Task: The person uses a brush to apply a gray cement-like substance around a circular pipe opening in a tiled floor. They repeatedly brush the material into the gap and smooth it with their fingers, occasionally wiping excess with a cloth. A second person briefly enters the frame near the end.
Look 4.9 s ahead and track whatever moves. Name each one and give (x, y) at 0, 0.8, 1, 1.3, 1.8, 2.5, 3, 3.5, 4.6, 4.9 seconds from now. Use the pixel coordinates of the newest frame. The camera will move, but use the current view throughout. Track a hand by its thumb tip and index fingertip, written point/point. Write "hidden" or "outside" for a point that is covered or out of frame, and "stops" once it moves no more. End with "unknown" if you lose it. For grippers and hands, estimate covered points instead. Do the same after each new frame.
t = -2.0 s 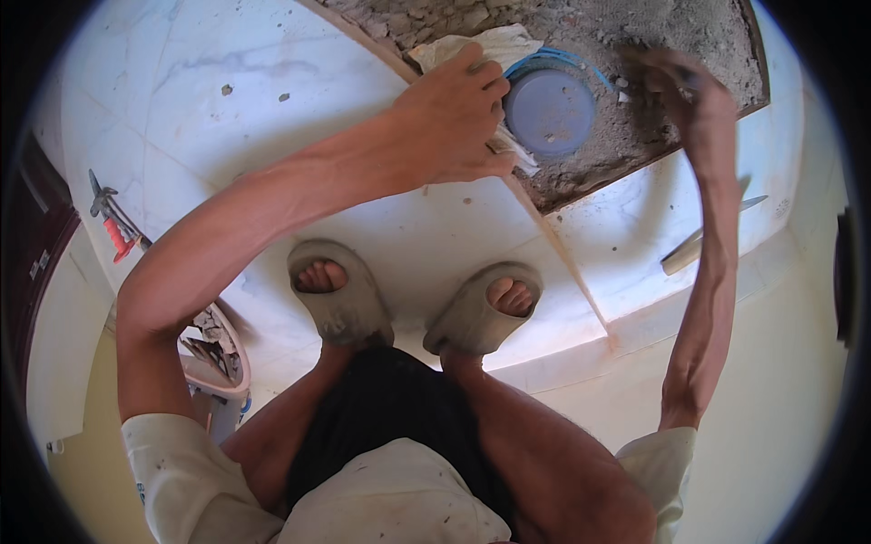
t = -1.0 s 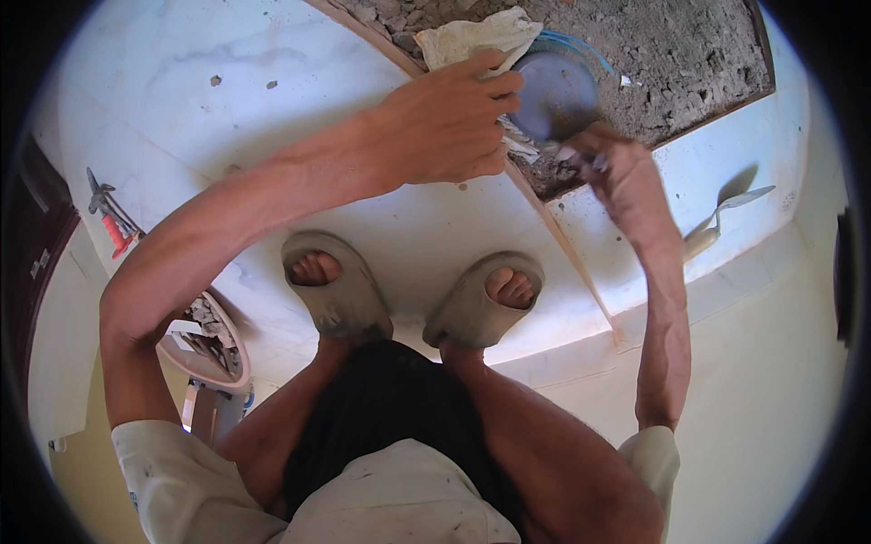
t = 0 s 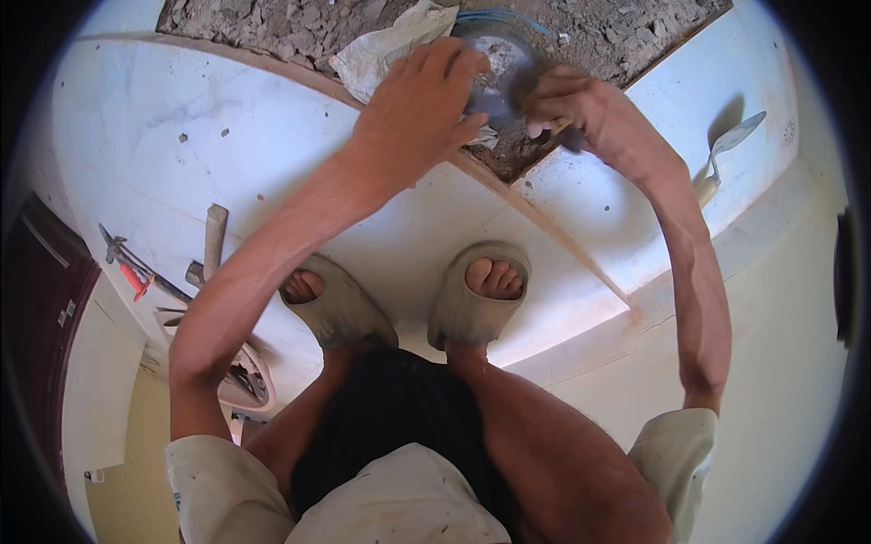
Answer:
wooden-handled paintbrush: (555, 125) (573, 37) outside outside (512, 46) (534, 24) (568, 30) (565, 67) (506, 95) (564, 14)
white cloth: (381, 57) (372, 59) (338, 63) (333, 62) (340, 64) (340, 65) (339, 63) (344, 63) (427, 15) (446, 118)
left hand: (477, 117)/(476, 66) (462, 98)/(472, 30) (423, 89)/(435, 27) (411, 69)/(437, 25) (411, 62)/(435, 22) (428, 64)/(442, 39) (451, 76)/(448, 40) (433, 79)/(451, 32) (406, 60)/(416, 28) (399, 67)/(413, 29)
right hand: (550, 126)/(541, 124) (540, 37)/(543, 31) outside outside (485, 45)/(462, 40) (507, 19)/(500, 6) (537, 53)/(540, 41) (541, 85)/(546, 77) (482, 109)/(489, 93) (516, 31)/(515, 20)

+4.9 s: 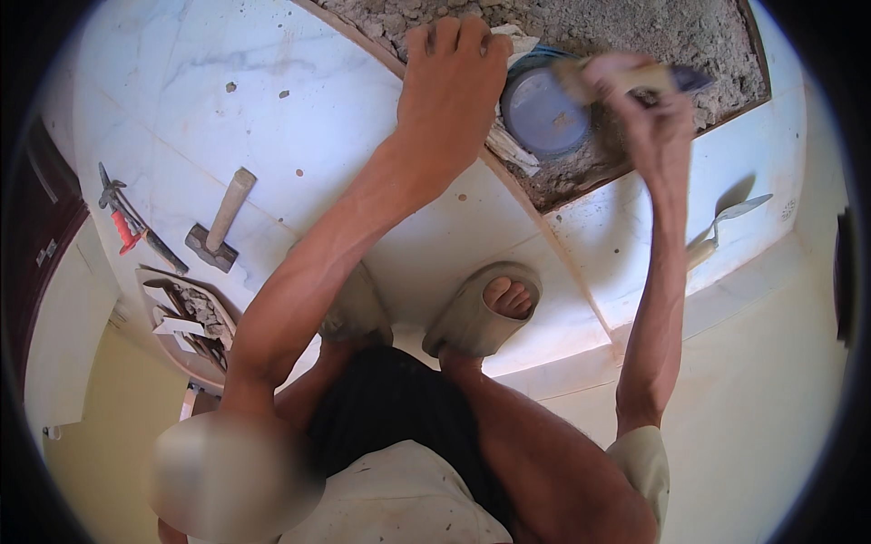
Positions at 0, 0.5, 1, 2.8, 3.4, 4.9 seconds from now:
wooden-handled paintbrush: (637, 82) (652, 104) (686, 79) hidden (760, 185) (722, 143)
white cloth: (509, 144) (460, 63) (460, 63) (460, 63) (460, 63) (503, 142)
left hand: (472, 81)/(498, 49) (548, 136)/(577, 85) (552, 137)/(567, 73) (531, 141)/(567, 70) (559, 148)/(591, 103) (498, 67)/(520, 42)
right hand: (592, 83)/(592, 73) (622, 104)/(629, 95) (668, 55)/(670, 47) (726, 119)/(736, 125) (730, 119)/(737, 123) (597, 127)/(606, 111)

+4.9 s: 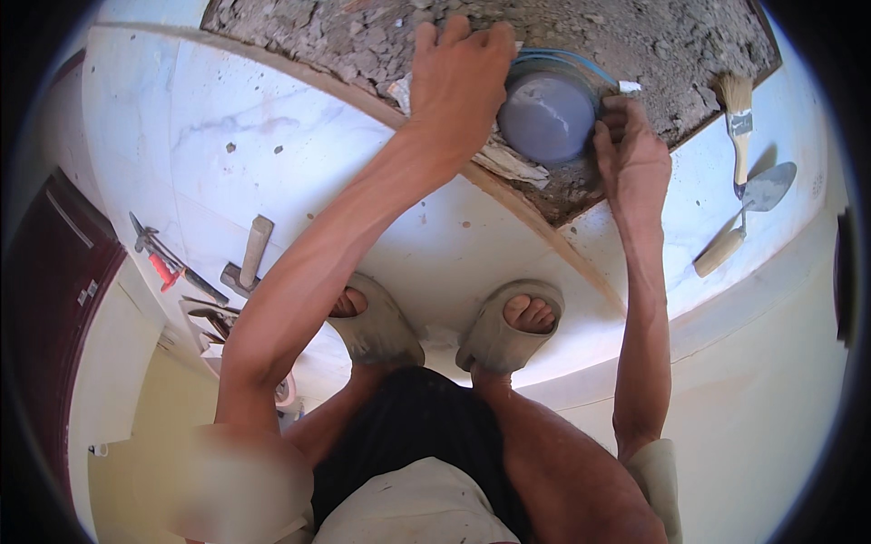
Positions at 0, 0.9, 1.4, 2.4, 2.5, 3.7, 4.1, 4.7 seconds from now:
white cloth: (501, 160) (497, 162) (471, 71) (457, 81) (452, 79) (531, 184) (524, 194) (533, 193)
left hand: (488, 79)/(503, 49) (497, 70)/(509, 42) (499, 165)/(494, 157) (498, 177)/(495, 157) (494, 177)/(492, 155) (508, 189)/(499, 170) (518, 210)/(489, 184) (529, 189)/(517, 172)
right hand: (603, 125)/(610, 105) (603, 127)/(614, 101) (594, 128)/(608, 101) (548, 199)/(537, 166) (548, 199)/(538, 171) (611, 185)/(598, 167) (594, 167)/(600, 140) (602, 143)/(611, 107)

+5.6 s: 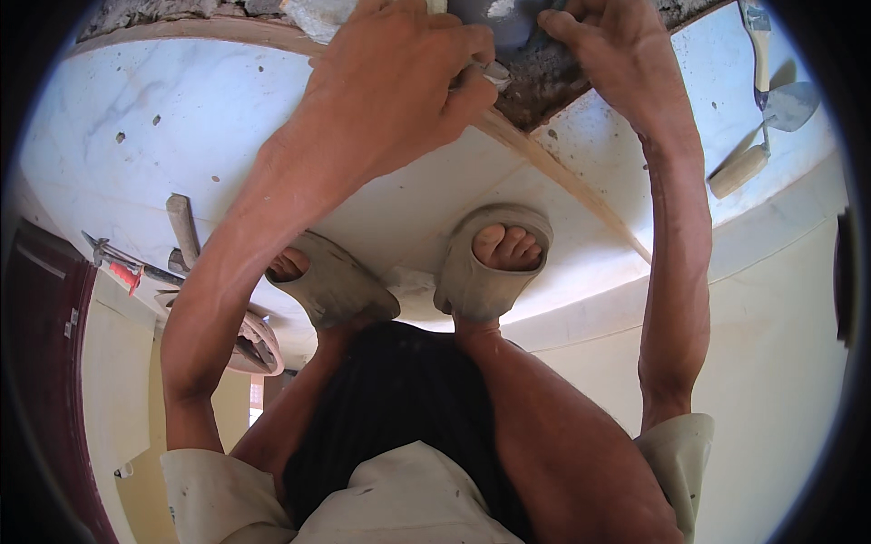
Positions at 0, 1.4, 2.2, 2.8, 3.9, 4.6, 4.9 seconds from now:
white cloth: (318, 16) (447, 57) (436, 39) (437, 29) (463, 67) (443, 60) (432, 57)
left hand: (471, 85)/(459, 66) outside outside outside outside (355, 43)/(358, 10) (340, 48)/(345, 14)
right hand: (549, 23)/outside outside outside outside outside outside (484, 16)/outside

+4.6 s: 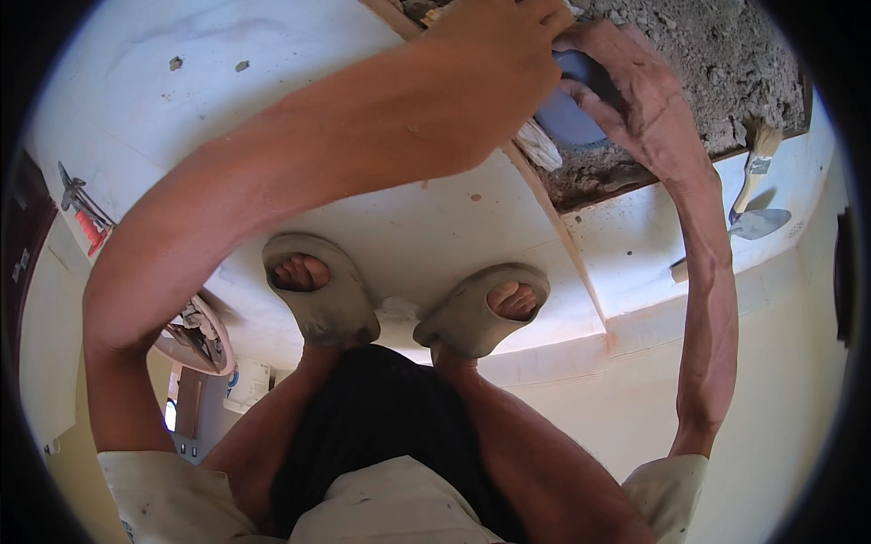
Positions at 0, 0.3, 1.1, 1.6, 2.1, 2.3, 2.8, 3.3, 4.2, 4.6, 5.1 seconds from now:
white cloth: (538, 144) (538, 143) (541, 14) (504, 99) stops
left hand: (483, 99)/(488, 65) (475, 99)/(482, 66) (504, 93)/(488, 71) (549, 108)/(592, 79) (551, 128)/(625, 85) (554, 119)/(606, 103) (603, 82)/(622, 83) (599, 126)/(620, 119) (572, 134)/(598, 127) (581, 128)/(618, 113) (612, 91)/(633, 74)
right hand: (574, 88)/(563, 41) (567, 111)/(555, 52) (586, 148)/(589, 44) (615, 131)/(644, 50) (700, 132)/(721, 119) (698, 131)/(722, 116) (707, 131)/(728, 122) (711, 131)/(730, 127) (706, 134)/(729, 132) (709, 137)/(732, 132) (625, 167)/(651, 153)

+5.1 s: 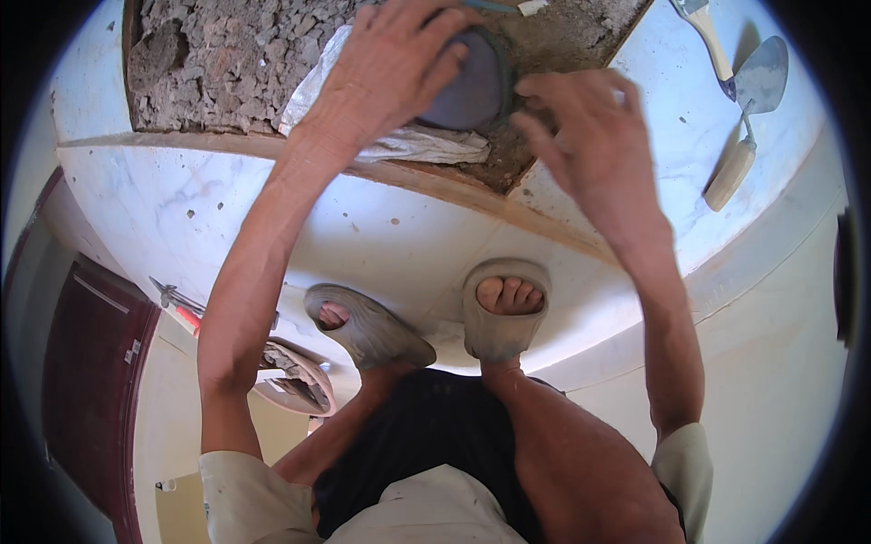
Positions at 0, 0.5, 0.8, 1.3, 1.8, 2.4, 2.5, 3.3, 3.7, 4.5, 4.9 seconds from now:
blue cord with white taped end: (490, 5) (493, 6) (484, 6) (453, 12) (459, 8) (456, 11) (458, 12) (463, 14) (465, 20) (463, 14) hidden
left hand: (464, 57)/(472, 25) (423, 45)/(438, 19) (405, 37)/(424, 16) (397, 22)/(407, 6) (403, 31)/(413, 23) (408, 15)/(410, 18) (407, 15)/(409, 17) (410, 27)/(403, 27) (413, 30)/(400, 31) (418, 44)/(408, 31) (460, 38)/(449, 21)
right hand: (536, 114)/(540, 82) (513, 97)/(516, 46) (525, 77)/(519, 34) (497, 20)/outside (476, 12)/outside (482, 25)/(442, 2) (473, 25)/(437, 1) (470, 41)/outside (458, 43)/outside (495, 23)/outside (506, 14)/outside

